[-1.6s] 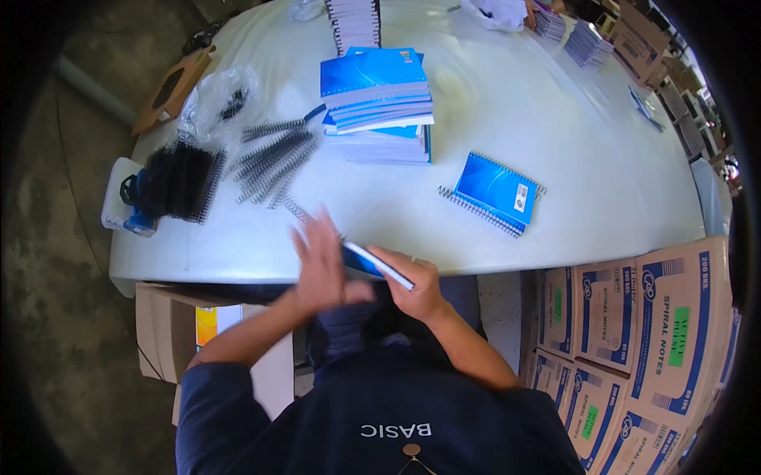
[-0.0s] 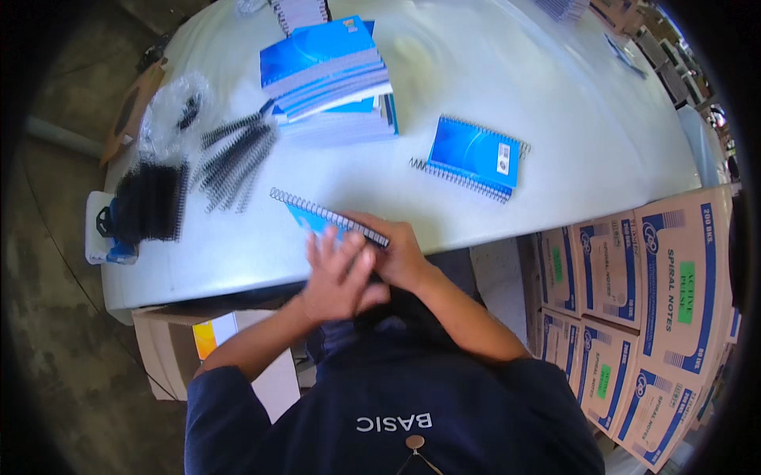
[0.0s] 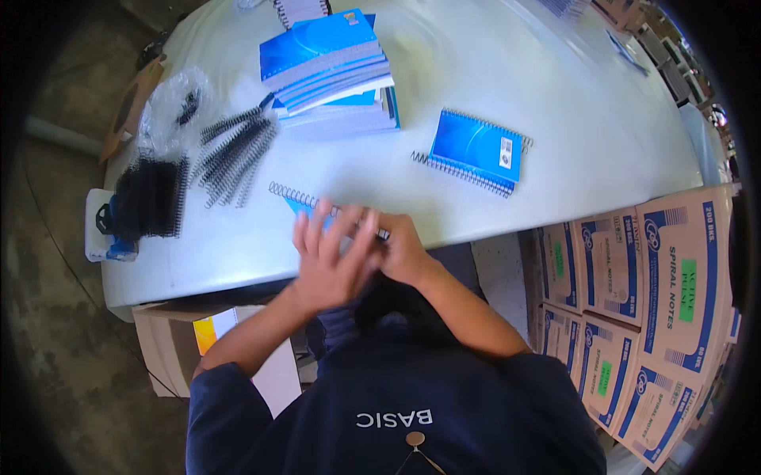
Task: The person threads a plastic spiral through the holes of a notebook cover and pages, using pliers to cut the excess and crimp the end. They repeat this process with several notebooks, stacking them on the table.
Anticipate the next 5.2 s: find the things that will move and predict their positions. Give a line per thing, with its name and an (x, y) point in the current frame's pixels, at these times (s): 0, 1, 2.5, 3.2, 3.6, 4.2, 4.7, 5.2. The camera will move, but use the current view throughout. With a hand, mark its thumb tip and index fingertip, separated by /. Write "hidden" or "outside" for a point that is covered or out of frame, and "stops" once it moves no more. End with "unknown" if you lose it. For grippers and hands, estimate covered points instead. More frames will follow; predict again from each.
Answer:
blue notebook: (312, 214) (393, 247) (486, 148) stops
blue notebook: (317, 44) (317, 44) (441, 133) (395, 190) (396, 187) (394, 189) (391, 193) (382, 206)
black spiral coil: (323, 208) (393, 219) (472, 170) stops
black spiral coil: hidden hidden hidden (254, 148) (331, 172) (292, 203) (290, 201) (326, 185)
left hand: (380, 257)/(368, 217) (415, 234)/(420, 206) (386, 172)/(388, 164) (249, 139)/(258, 130) (326, 165)/(322, 196) (327, 156)/(308, 195) (322, 154)/(309, 189) (334, 194)/(339, 158)
right hand: (354, 240)/(346, 215) (395, 234)/(399, 208) (365, 219)/(398, 170) (407, 201)/(397, 173) (409, 201)/(398, 177) (408, 199)/(396, 177) (406, 203)/(393, 181) (399, 215)/(388, 192)

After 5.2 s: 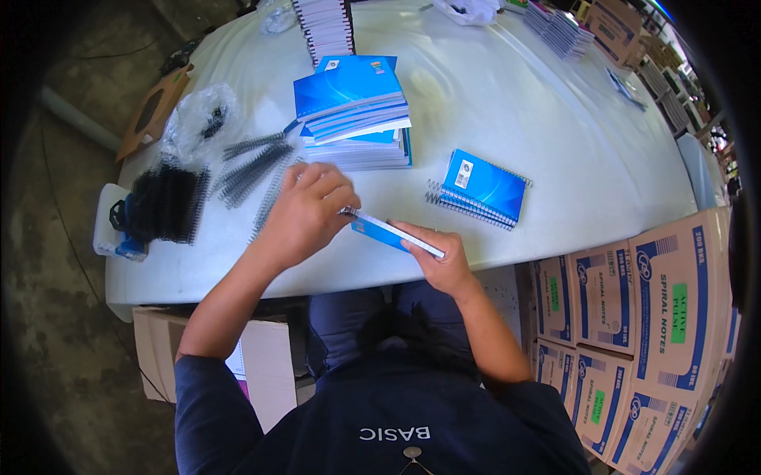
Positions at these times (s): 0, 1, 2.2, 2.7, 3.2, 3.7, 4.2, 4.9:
blue notebook: (390, 235) (358, 279) (370, 288) (370, 257) (375, 251) (492, 179) (481, 173) (482, 174)
blue notebook: (346, 87) (346, 87) (346, 87) (346, 87) (346, 87) (346, 87) (346, 87) (388, 141)
black spiral coil: (342, 211) (318, 260) (286, 247) (329, 246) (338, 246) (499, 158) (490, 153) (485, 152)
left hand: (349, 220)/(356, 187) (335, 259)/(257, 197) (393, 291)/(353, 229) (383, 267)/(388, 247) (384, 257)/(389, 222) (481, 204)/(482, 176) (450, 175)/(449, 170) (357, 161)/(355, 153)
right hand: (405, 244)/(397, 222) (370, 282)/(358, 266) (355, 284)/(352, 229) (364, 261)/(383, 198) (369, 254)/(380, 206) (544, 208)/(543, 192) (511, 179)/(521, 173) (395, 225)/(415, 183)

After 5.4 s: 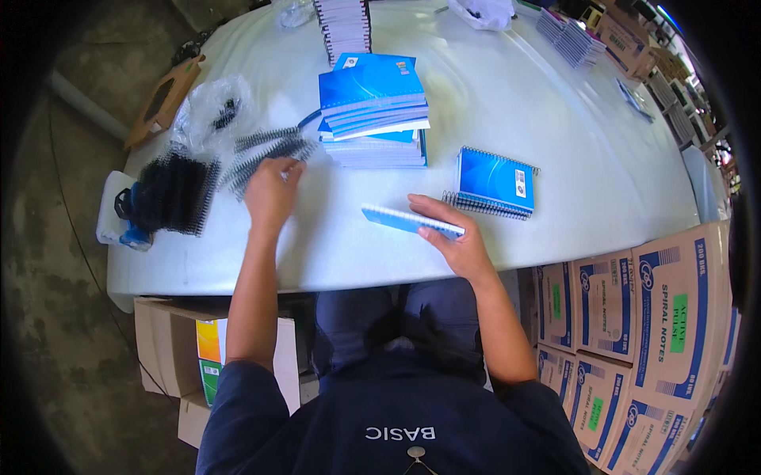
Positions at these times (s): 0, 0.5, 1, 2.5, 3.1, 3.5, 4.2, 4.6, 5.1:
blue notebook: (410, 222) (411, 212) (406, 219) (340, 279) (346, 280) (382, 261) (388, 256) (403, 246) (381, 234)
black spiral coil: (295, 163) (358, 199) (346, 189) (306, 257) (321, 256) (340, 234) (355, 234) (360, 234) (360, 219)
left hand: (298, 169)/(288, 165) (352, 197)/(351, 205) (357, 196)/(355, 189) (321, 256)/(254, 208) (342, 264)/(282, 213) (388, 329)/(366, 258) (422, 316)/(412, 251) (409, 252)/(422, 236) (407, 245)/(418, 232)
right hand: (420, 229)/(415, 204) (424, 221)/(418, 200) (419, 225)/(413, 204) (367, 295)/(347, 267) (356, 289)/(344, 261) (392, 271)/(382, 245) (390, 264)/(388, 229) (393, 251)/(399, 233) (390, 244)/(392, 225)

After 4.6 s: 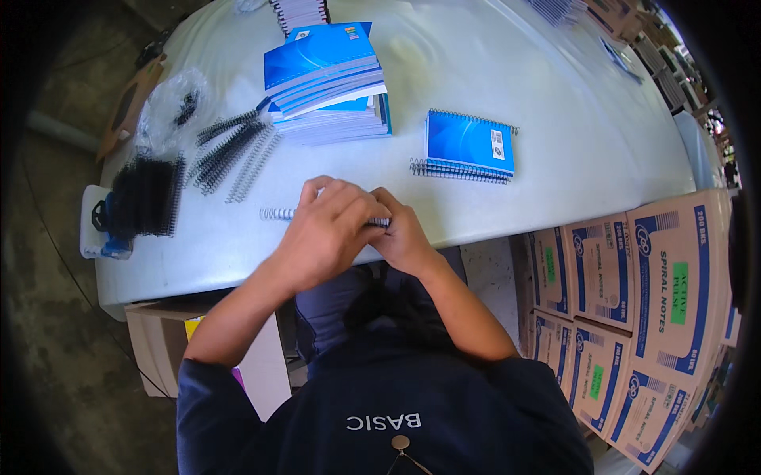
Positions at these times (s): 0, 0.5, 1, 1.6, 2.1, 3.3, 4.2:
blue notebook: (369, 222) (340, 212) (475, 120) (470, 140) stops
blue notebook: (319, 55) (319, 55) (319, 55) (319, 55) (319, 55) (381, 198) (378, 201)
black spiral coil: (315, 216) (316, 199) (472, 141) (463, 166) (457, 168) stops
black spiral coil: hidden hidden hidden hidden hidden (318, 186) (288, 206)
left hand: (371, 229)/(381, 211) (368, 221)/(377, 207) (452, 154)/(456, 133) (443, 167)/(424, 157) (343, 83)/(332, 61) (313, 187)/(313, 199) (311, 173)/(307, 206)
right hand: (358, 228)/(362, 208) (354, 221)/(355, 201) (513, 163)/(504, 136) (490, 173)/(509, 150) (503, 172)/(532, 149) (389, 209)/(384, 186) (388, 211)/(384, 191)

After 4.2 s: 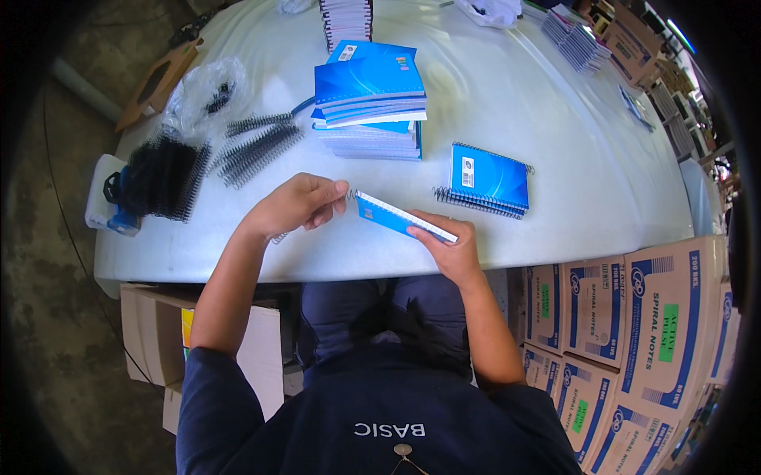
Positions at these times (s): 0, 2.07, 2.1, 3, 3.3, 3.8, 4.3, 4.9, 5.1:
blue notebook: (401, 220) (357, 270) (355, 270) (362, 277) (290, 290) (369, 233) (352, 280) (365, 278) (341, 235)
black spiral coil: (319, 211) (303, 246) (313, 247) (266, 233) (247, 285) (311, 198) (284, 257) (299, 241) (338, 230)
left hand: (347, 183)/(336, 214) (357, 296)/(317, 235) (356, 289)/(311, 226) (364, 242)/(337, 177) (365, 118)/(354, 79) (363, 205)/(339, 195) (352, 278)/(280, 187) (378, 273)/(332, 181) (379, 307)/(375, 261)
right hand: (411, 231)/(410, 212) (373, 267)/(354, 248) (371, 271)/(353, 252) (365, 268)/(345, 250) (311, 297)/(294, 282) (374, 240)/(366, 219) (361, 277)/(339, 258) (360, 271)/(344, 241) (360, 254)/(352, 231)

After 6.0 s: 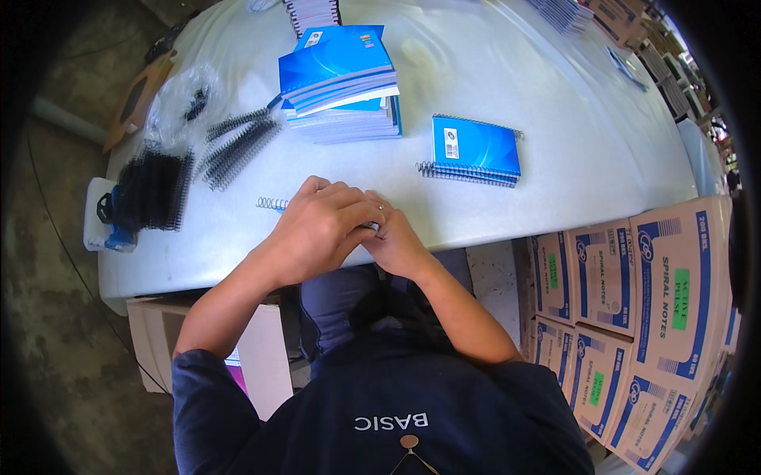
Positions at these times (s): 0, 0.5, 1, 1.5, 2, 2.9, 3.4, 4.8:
blue notebook: (363, 224) (452, 94) (471, 139) (484, 139) (480, 140) (488, 134) stops
blue notebook: (334, 59) (334, 59) (334, 59) (334, 59) (334, 59) (392, 168) (375, 198) (370, 212)
black spiral coil: (303, 209) (484, 68) (478, 117) (493, 118) (486, 117) (492, 112) stops
black spiral coil: hidden hidden hidden hidden hidden hidden (265, 146) (310, 191)
left hand: (368, 242)/(373, 220) (460, 134)/(453, 111) (436, 138)/(424, 125) (450, 125)/(445, 117) (451, 179)/(436, 121) (329, 157)/(330, 145) (261, 161)/(266, 154) (317, 201)/(324, 157)
right hand: (353, 230)/(344, 217) (537, 156)/(531, 128) (526, 139)/(516, 140) (523, 142)/(525, 151) (518, 145)/(525, 138) (393, 189)/(394, 157) (388, 206)/(375, 185) (381, 219)/(369, 200)

